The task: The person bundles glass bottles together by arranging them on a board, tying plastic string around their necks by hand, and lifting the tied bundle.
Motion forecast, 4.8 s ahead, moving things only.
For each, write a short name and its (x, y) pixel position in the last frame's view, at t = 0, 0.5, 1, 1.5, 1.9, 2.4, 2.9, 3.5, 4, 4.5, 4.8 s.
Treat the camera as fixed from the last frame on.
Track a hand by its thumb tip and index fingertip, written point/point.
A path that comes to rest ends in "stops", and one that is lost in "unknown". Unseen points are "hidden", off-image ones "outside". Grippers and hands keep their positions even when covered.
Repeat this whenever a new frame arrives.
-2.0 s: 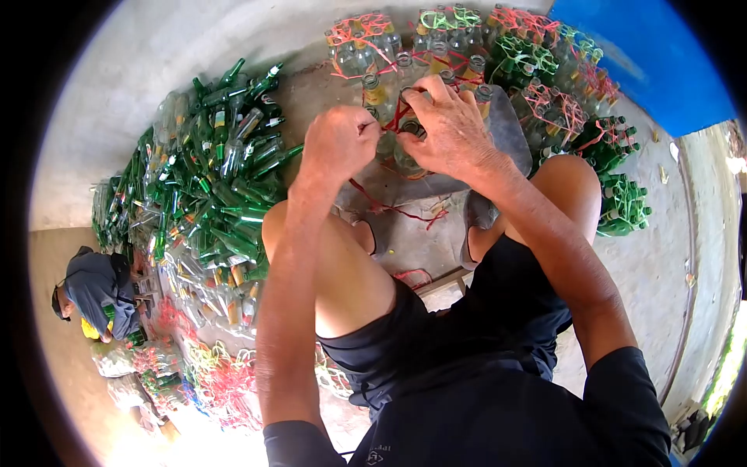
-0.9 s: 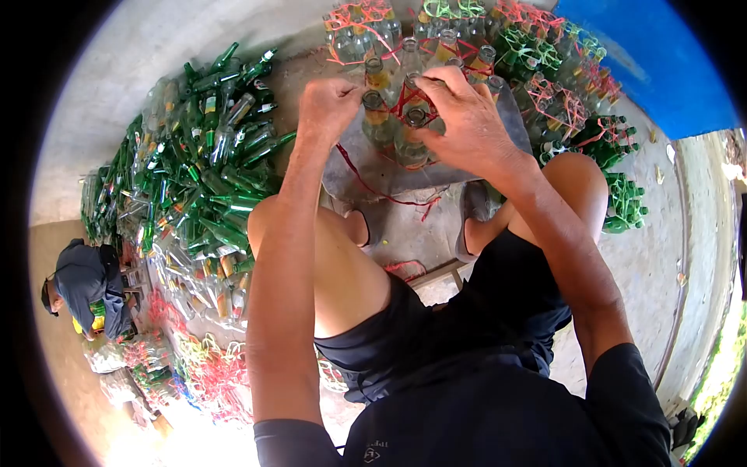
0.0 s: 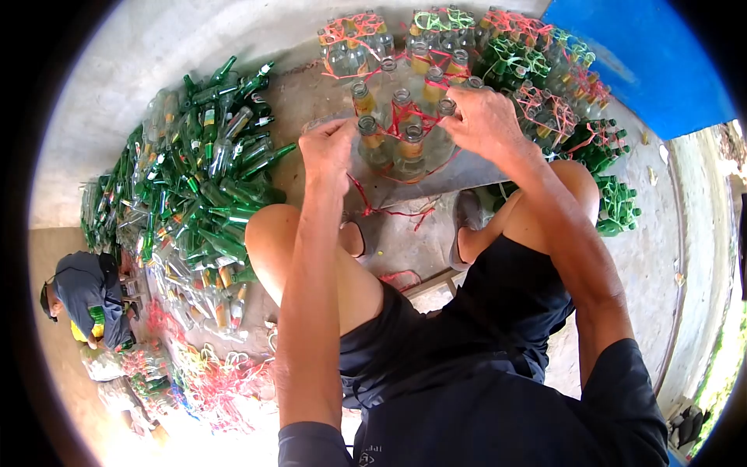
red plastic string: (396, 121) (397, 138) (403, 142) (399, 140) (397, 139) (401, 134) (402, 130) (404, 126) stops
left hand: (357, 120)/(356, 123) (402, 145)/(403, 143) (399, 147)/(398, 142) (394, 141)/(393, 140) (393, 136)/(395, 144) (393, 130)/(399, 143) (393, 131)/(400, 139) (396, 133)/(404, 140) stops
right hand: (451, 117)/(457, 105) (463, 87)/(444, 69) (447, 91)/(427, 85) (419, 118)/(402, 132) (427, 121)/(396, 138) (426, 117)/(417, 119) (432, 108)/(433, 100) (426, 87)/(430, 82) (434, 83)/(439, 78) (418, 76)/(422, 73) (411, 79)/(419, 81)

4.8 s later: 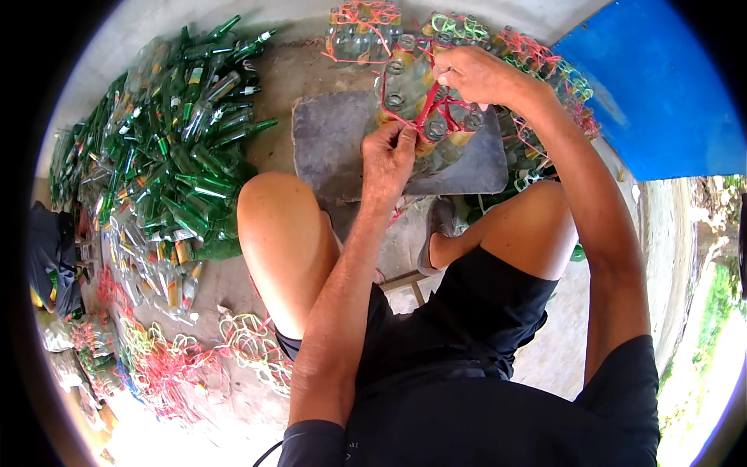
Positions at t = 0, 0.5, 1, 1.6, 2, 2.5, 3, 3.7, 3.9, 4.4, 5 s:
bundle of clear glass bottles: (430, 96) (430, 96) (432, 104) (437, 103) (435, 101) (431, 102) (431, 103) (425, 103) (415, 97) (409, 101) (409, 101)
red plastic string: (423, 119) (420, 118) (416, 123) (418, 121) (413, 118) (409, 120) (412, 115) (420, 123) (400, 124) (405, 134) (402, 127)
left hand: (411, 129)/(419, 135) (410, 128)/(417, 137) (397, 130)/(395, 131) (391, 104)/(380, 100) (396, 90)/(388, 86) (383, 93)/(378, 89) (376, 100)/(373, 101) (383, 114)/(379, 113) (400, 130)/(397, 127) (401, 139)/(398, 135) (397, 131)/(396, 134)
right hand: (440, 77)/(445, 81) (441, 77)/(437, 83) (453, 104)/(456, 98) (429, 136)/(436, 131) (430, 137)/(436, 133) (428, 139)/(436, 130) (464, 151)/(476, 119) (476, 129)/(473, 108) (483, 106)/(472, 91) (482, 91)/(465, 73) (436, 118)/(409, 125)

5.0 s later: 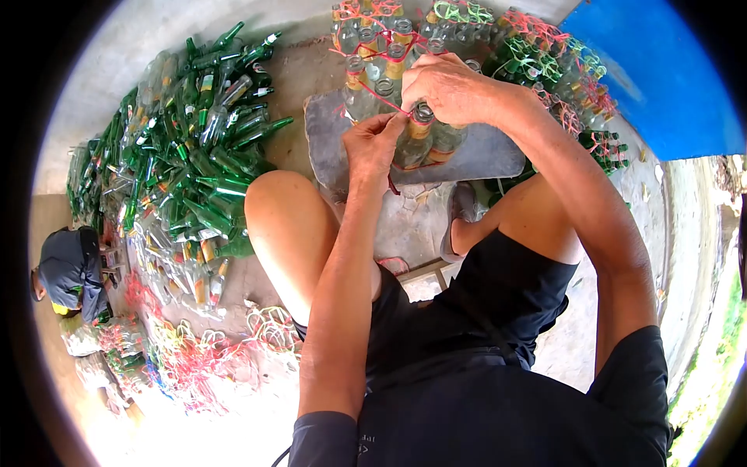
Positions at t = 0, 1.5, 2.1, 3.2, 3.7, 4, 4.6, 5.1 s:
red plastic string: (406, 113) (413, 103) (413, 102) (403, 102) (406, 97) (402, 98) stops
left hand: (401, 117)/(402, 120) (405, 106)/(413, 112) (405, 107)/(414, 116) (374, 105)/(372, 109) (385, 75)/(375, 71) (380, 71)/(365, 69) (363, 79)/(355, 79) (361, 91)/(359, 97)
right hand: (439, 102)/(412, 111) (447, 61)/(456, 61) (437, 55)/(436, 58) (451, 114)/(457, 105) (452, 113)/(451, 101) (448, 116)/(449, 109) (450, 117)/(449, 106) (456, 113)/(464, 100)

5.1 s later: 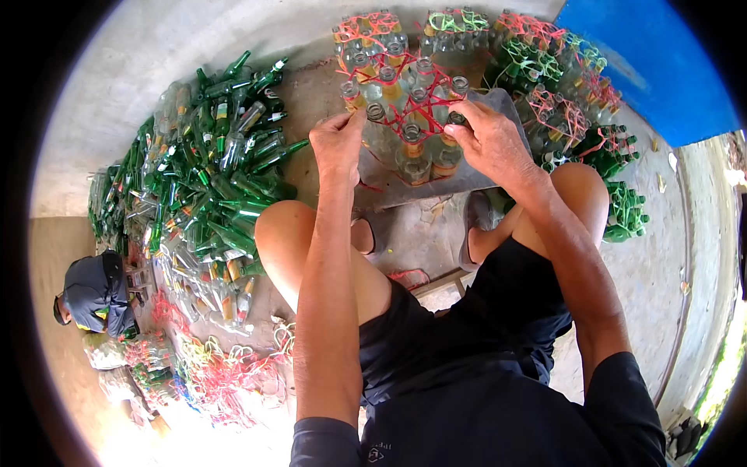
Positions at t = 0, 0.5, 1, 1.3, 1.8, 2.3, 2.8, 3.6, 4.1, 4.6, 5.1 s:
red plastic string: (399, 118) (393, 130) (399, 137) (393, 135) (391, 134) (393, 129) (393, 122) (390, 118) stops
left hand: (362, 115)/(361, 120) (389, 131)/(387, 133) (396, 147)/(401, 149) (391, 140)/(396, 144) (388, 135)/(391, 164) (389, 132)/(397, 157) (388, 132)/(401, 148) (386, 132)/(401, 142) (390, 126)/(403, 137) stops
right hand: (449, 128)/(456, 114) (472, 94)/(464, 79) (441, 97)/(422, 93) (414, 115)/(391, 124) (415, 118)/(399, 135) (420, 106)/(403, 112) (410, 93)/(406, 84) (393, 80)/(391, 74) (395, 77)/(387, 71) (387, 76)/(377, 72) (392, 74)/(384, 69)

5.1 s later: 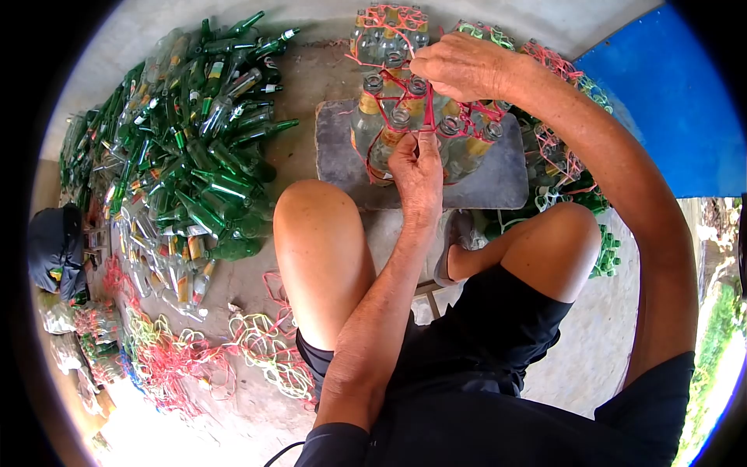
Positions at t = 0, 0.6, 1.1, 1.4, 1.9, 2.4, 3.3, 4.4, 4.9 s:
right hand: (441, 77)/(435, 69) (433, 75)/(431, 68) (424, 69)/(432, 64) (423, 71)/(428, 65) (416, 76)/(421, 69) (419, 71)/(428, 64) (429, 69)/(426, 65) (413, 70)/(416, 63) (406, 68)/(406, 66)

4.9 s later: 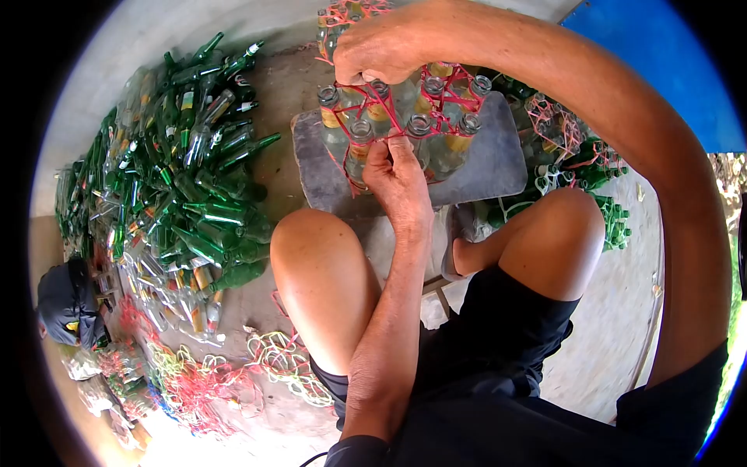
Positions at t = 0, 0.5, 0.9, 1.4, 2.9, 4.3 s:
bundle of clear glass bottles: (397, 116) (397, 116) (397, 116) (397, 116) (397, 116) (410, 133)
red plastic string: (393, 123) (395, 122) (395, 123) (395, 125) (393, 129) (398, 150)
left hand: (393, 133)/(408, 154) (399, 133)/(405, 150) (399, 134)/(404, 149) (397, 133)/(407, 150) (396, 136)/(405, 153) (398, 165)/(401, 191)
right hand: (364, 73)/(365, 70) (367, 73)/(369, 71) (369, 69)/(372, 69) (370, 66)/(372, 68) (379, 68)/(383, 73) (413, 151)/(416, 144)

